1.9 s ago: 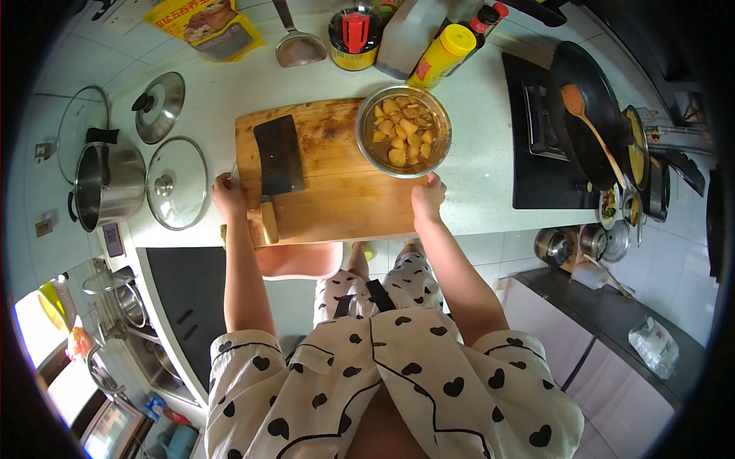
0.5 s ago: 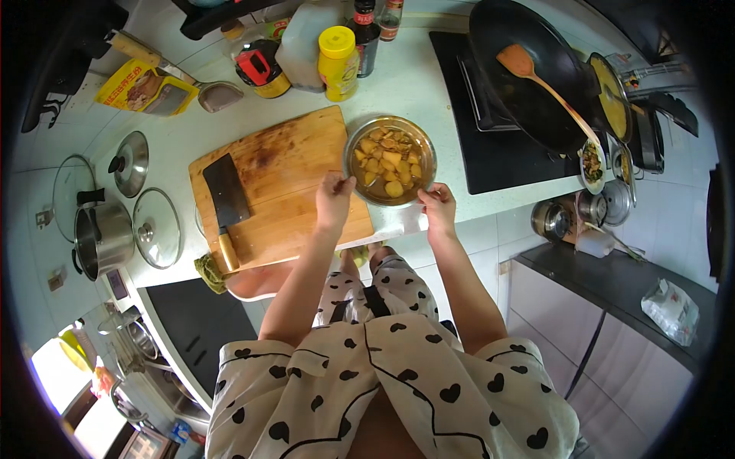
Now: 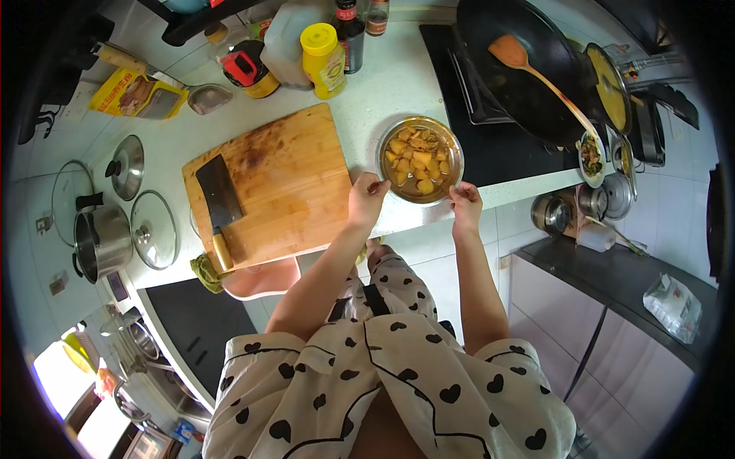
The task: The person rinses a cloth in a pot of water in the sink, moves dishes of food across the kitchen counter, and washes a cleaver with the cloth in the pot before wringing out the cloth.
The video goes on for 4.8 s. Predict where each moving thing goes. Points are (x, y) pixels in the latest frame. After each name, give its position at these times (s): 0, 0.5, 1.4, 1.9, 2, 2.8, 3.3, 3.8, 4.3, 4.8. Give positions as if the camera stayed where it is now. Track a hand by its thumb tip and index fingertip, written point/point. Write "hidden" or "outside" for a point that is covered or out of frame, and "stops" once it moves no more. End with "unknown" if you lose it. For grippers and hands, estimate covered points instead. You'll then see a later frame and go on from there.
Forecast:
steel bowl of potatoes: (420, 160) (404, 166) stops
cleaver with wooden handle: (219, 200) (219, 200) (162, 247) (165, 242) (167, 240) (130, 297) (128, 330) (123, 327) (121, 351) (153, 426)
green dishcloth: (206, 272) (206, 272) (188, 278) (196, 271) (197, 272) (154, 273) (168, 258) (154, 261) (142, 300) (157, 399)
left hand: (386, 183)/(380, 183) (314, 208)/(310, 191) (197, 283)/(180, 270) (201, 278)/(191, 263) (199, 277)/(192, 263) (143, 268)/(147, 253) (172, 265)/(157, 242) (158, 265)/(144, 246) (143, 301)/(140, 286) (159, 397)/(152, 390)
right hand: (450, 187)/(457, 185) (344, 199)/(353, 174) (213, 261)/(218, 243) (213, 251)/(216, 232) (214, 249)/(217, 231) (193, 289)/(196, 262) (194, 315)/(190, 283) (193, 308)/(175, 284) (187, 330)/(160, 314) (190, 406)/(168, 399)

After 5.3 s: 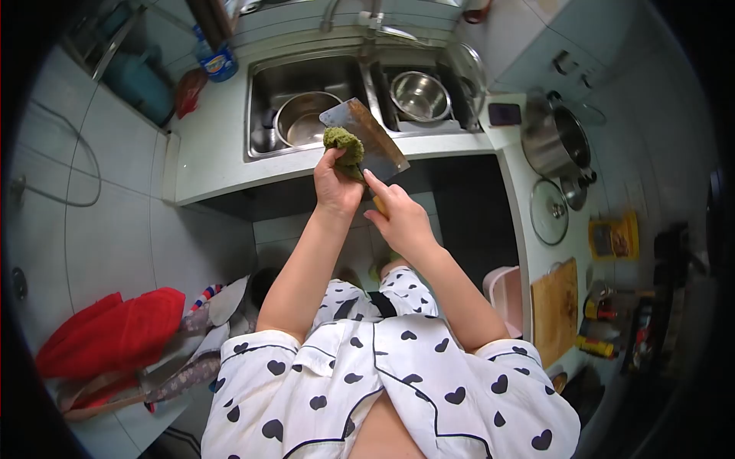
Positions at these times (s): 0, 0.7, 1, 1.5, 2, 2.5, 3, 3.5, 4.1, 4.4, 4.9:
cleaver with wooden handle: (370, 142) (312, 80) (323, 85) (324, 101) (324, 112) (322, 112) (320, 106) (323, 110) (310, 109) (321, 105) (322, 100)
green dishcloth: (343, 149) (295, 92) (298, 100) (297, 118) (300, 125) (305, 121) (309, 112) (303, 120) (318, 96) (305, 115) (304, 120)
left hand: (340, 149)/(342, 138) (291, 90)/(295, 83) (290, 96)/(293, 93) (297, 113)/(290, 113) (309, 131)/(307, 120) (304, 124)/(301, 114) (305, 118)/(308, 111) (305, 129)/(305, 117) (322, 104)/(326, 94) (302, 120)/(306, 115) (308, 133)/(306, 119)
right hand: (371, 215)/(369, 174) (329, 118)/(318, 97) (340, 111)/(328, 96) (343, 120)/(328, 112) (340, 126)/(330, 122) (338, 126)/(327, 123) (341, 119)/(324, 115) (348, 119)/(333, 119) (340, 119)/(326, 118) (348, 112)/(330, 111) (325, 107)/(333, 108)

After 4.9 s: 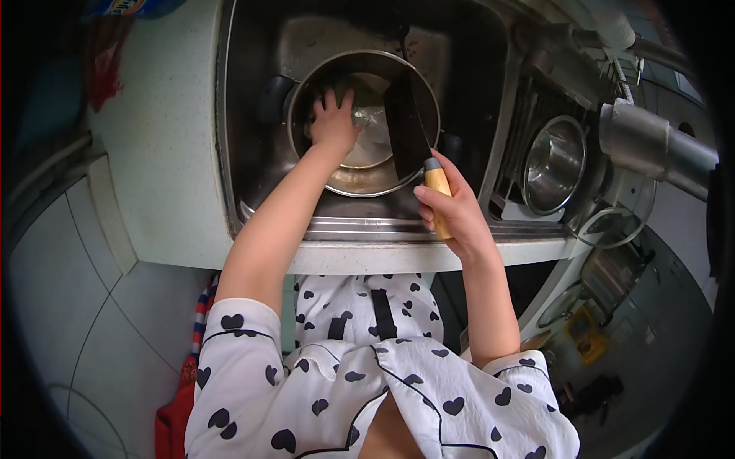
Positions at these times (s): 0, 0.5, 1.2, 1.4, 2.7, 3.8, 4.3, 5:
cleaver with wooden handle: (411, 132) (408, 127) (396, 122) (403, 125) (403, 137) (412, 130) (394, 145) (415, 134)
green dishcloth: (348, 94) (387, 136) (344, 116) (348, 117) (389, 98) (388, 140) (368, 109) (389, 134)
left hand: (350, 127)/(351, 93) (392, 156)/(382, 109) (340, 127)/(337, 100) (340, 123)/(338, 92) (378, 121)/(377, 87) (388, 155)/(384, 124) (357, 111)/(355, 89) (385, 142)/(378, 113)
right hand: (418, 193)/(426, 156) (411, 196)/(418, 154) (404, 218)/(409, 157) (411, 208)/(416, 153) (417, 210)/(412, 161) (414, 191)/(415, 153) (418, 216)/(408, 165) (419, 196)/(417, 155)

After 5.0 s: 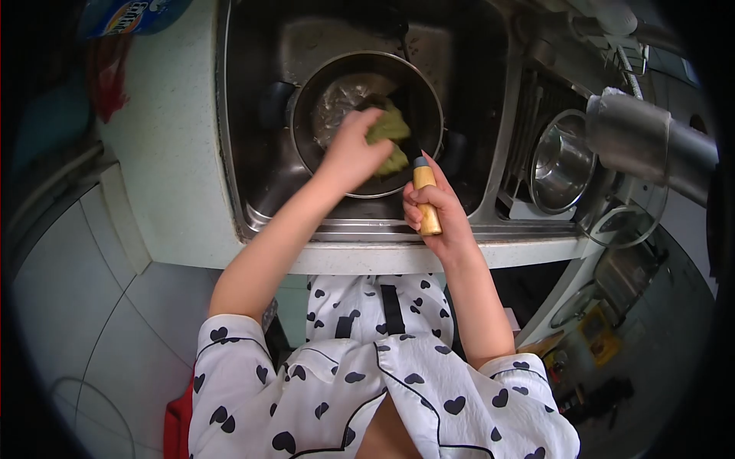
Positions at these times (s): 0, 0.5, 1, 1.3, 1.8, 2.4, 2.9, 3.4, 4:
cleaver with wooden handle: (413, 134) (403, 147) (411, 138) (412, 135) (390, 147) (407, 146) (510, 171) (562, 175) (555, 164)
green dishcloth: (389, 134) (374, 103) (366, 94) (384, 131) (360, 110) (354, 148) (405, 148) (411, 151) (391, 154)
left hand: (385, 143)/(377, 114) (361, 114)/(358, 84) (359, 133)/(359, 92) (389, 135)/(382, 116) (358, 121)/(351, 97) (354, 142)/(353, 127) (398, 136)/(401, 123) (403, 142)/(406, 132) (383, 143)/(385, 131)
right hand: (417, 197)/(418, 155) (425, 219)/(419, 167) (420, 201)/(426, 157) (417, 194)/(418, 154) (412, 234)/(408, 175) (436, 243)/(426, 188) (510, 276)/(520, 223) (544, 216)/(563, 195) (535, 202)/(551, 181)

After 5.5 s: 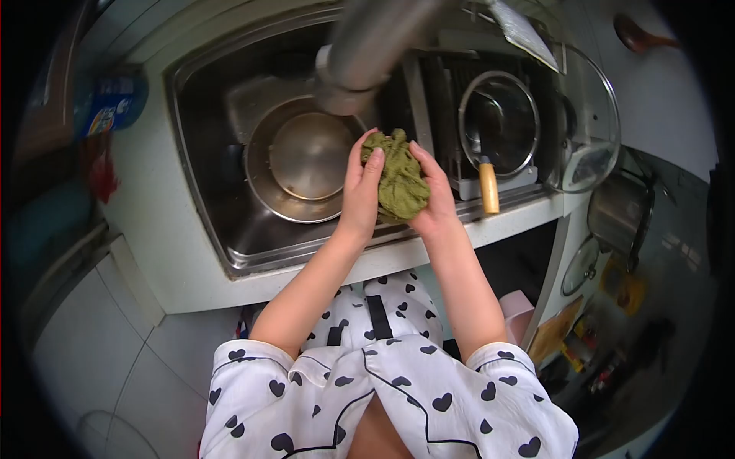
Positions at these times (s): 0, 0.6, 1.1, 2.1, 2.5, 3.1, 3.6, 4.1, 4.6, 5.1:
green dishcloth: (396, 177) (307, 153) (318, 153) (316, 146) (326, 152) (327, 158) (324, 149) (316, 151) (316, 142) (318, 148)
left hand: (374, 148)/(376, 132) (290, 162)/(275, 143) (324, 154)/(319, 141) (315, 160)/(303, 136) (328, 149)/(322, 136) (310, 135)/(304, 135) (306, 158)/(297, 134) (338, 161)/(328, 162) (294, 149)/(283, 131) (315, 159)/(303, 142)
right hand: (415, 146)/(395, 142) (326, 161)/(330, 143) (319, 132)/(318, 141) (326, 153)/(344, 141) (327, 133)/(318, 143) (335, 132)/(329, 139) (331, 148)/(350, 141) (310, 127)/(300, 140) (326, 159)/(357, 139) (325, 151)/(340, 150)

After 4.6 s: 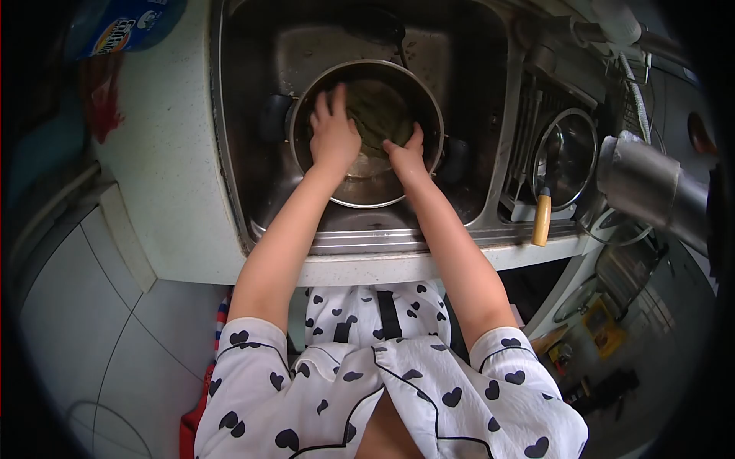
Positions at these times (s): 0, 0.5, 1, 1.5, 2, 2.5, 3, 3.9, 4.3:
green dishcloth: (378, 116) (373, 122) (393, 158) (375, 126) (374, 126) (369, 132) (376, 128) (375, 168) (400, 177)
left hand: (352, 117)/(343, 93) (366, 133)/(356, 110) (401, 135)/(386, 141) (365, 136)/(361, 104) (373, 121)/(351, 106) (403, 143)/(386, 152) (354, 124)/(347, 100) (361, 123)/(375, 119) (418, 192)/(403, 174)
right hand: (384, 138)/(419, 124) (384, 128)/(395, 130) (387, 114)/(361, 125) (382, 146)/(416, 137) (387, 134)/(386, 140) (384, 136)/(368, 135) (393, 144)/(398, 147) (402, 159)/(380, 150) (401, 141)/(386, 143)

